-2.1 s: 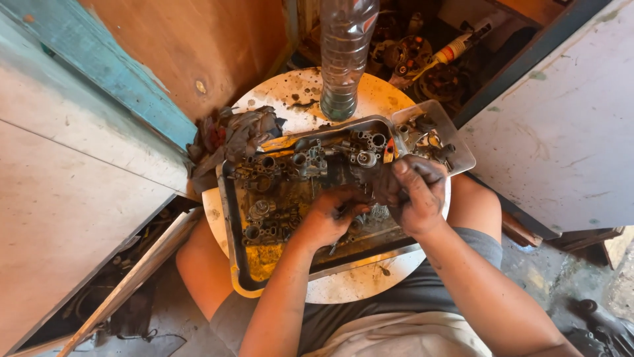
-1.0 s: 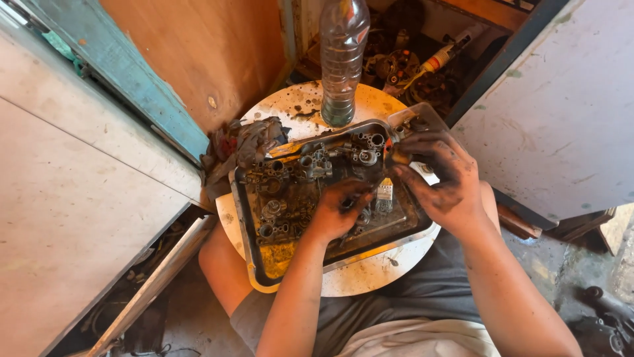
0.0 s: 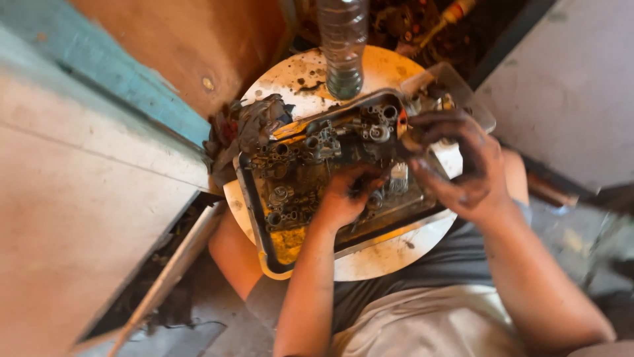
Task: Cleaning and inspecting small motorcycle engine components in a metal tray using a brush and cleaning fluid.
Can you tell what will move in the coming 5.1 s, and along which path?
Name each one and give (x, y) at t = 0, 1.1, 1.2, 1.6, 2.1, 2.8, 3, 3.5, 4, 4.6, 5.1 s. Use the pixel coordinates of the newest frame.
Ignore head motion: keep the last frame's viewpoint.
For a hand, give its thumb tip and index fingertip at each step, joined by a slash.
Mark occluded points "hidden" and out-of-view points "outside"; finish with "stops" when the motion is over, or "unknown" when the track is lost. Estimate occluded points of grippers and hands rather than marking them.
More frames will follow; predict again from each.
screwdriver with a round dark handle: (396, 160) (381, 167) (386, 164) (383, 161) (391, 159) (390, 176) (401, 175) (423, 150) (373, 163) (325, 142) (327, 143)
left hand: (381, 181)/(383, 178) (374, 188)/(373, 181) (370, 184)/(375, 181) (375, 183)/(375, 176) (378, 183)/(380, 177) (378, 184)/(380, 182) (382, 186)/(383, 180) (356, 183)/(362, 162) (350, 177)/(353, 175) (327, 167)/(338, 165) (326, 168)/(337, 166)
right hand: (410, 160)/(423, 141) (386, 168)/(393, 145) (394, 169)/(412, 134) (392, 159)/(400, 134) (398, 160)/(410, 125) (379, 176)/(392, 143) (386, 163)/(403, 134) (427, 147)/(464, 116) (387, 175)/(410, 120) (364, 188)/(378, 187) (361, 195)/(373, 191)

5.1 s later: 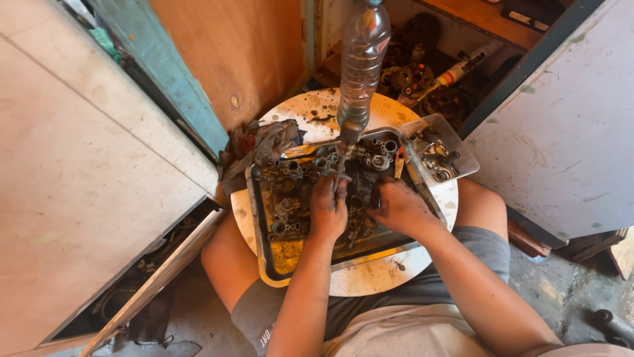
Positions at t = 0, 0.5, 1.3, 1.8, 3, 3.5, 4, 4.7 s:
screwdriver with a round dark handle: (343, 159) (343, 161) (345, 160) (340, 150) (327, 146) (320, 144) (324, 150) (336, 146)
small metal carburetor part with a cream plastic cap: hidden hidden hidden hidden (375, 158) (359, 162) (356, 168) (359, 168)
left hand: (339, 180)/(348, 181) (339, 182)/(345, 183) (344, 185)/(352, 187) (340, 175)/(347, 176) (334, 179)/(342, 190) (355, 181)/(336, 185) (356, 190)/(342, 195) (353, 191)/(350, 194)
right hand: (366, 211)/(376, 209) (366, 208)/(380, 206) (419, 202)/(413, 190) (387, 214)/(356, 198) (369, 132)/(361, 149) (364, 151)/(365, 154) (364, 153)/(363, 156) (363, 156)/(360, 162)

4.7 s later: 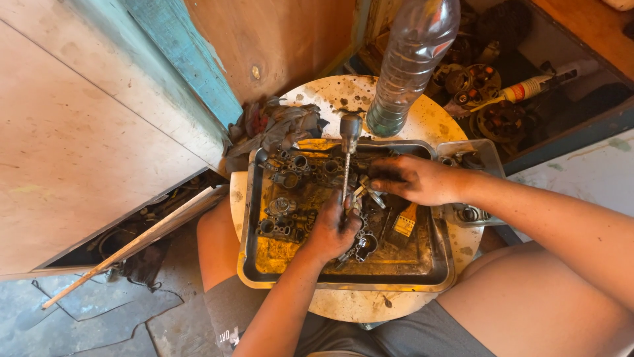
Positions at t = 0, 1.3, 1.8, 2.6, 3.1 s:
screwdriver with a round dark handle: (348, 159) (307, 162) (338, 162) (329, 177) (329, 177)
small metal carburetor part with a cream plastic cap: (368, 190) (366, 171) (388, 157) (368, 190) (341, 211)
left hand: (355, 212)/(351, 214) (355, 195)/(340, 184) (338, 203)/(344, 205) (330, 216)/(329, 193) (315, 211)/(348, 219)
right hand: (373, 183)/(370, 186) (375, 166)/(377, 165) (405, 176)/(395, 152) (356, 210)/(343, 186) (346, 218)/(335, 194)

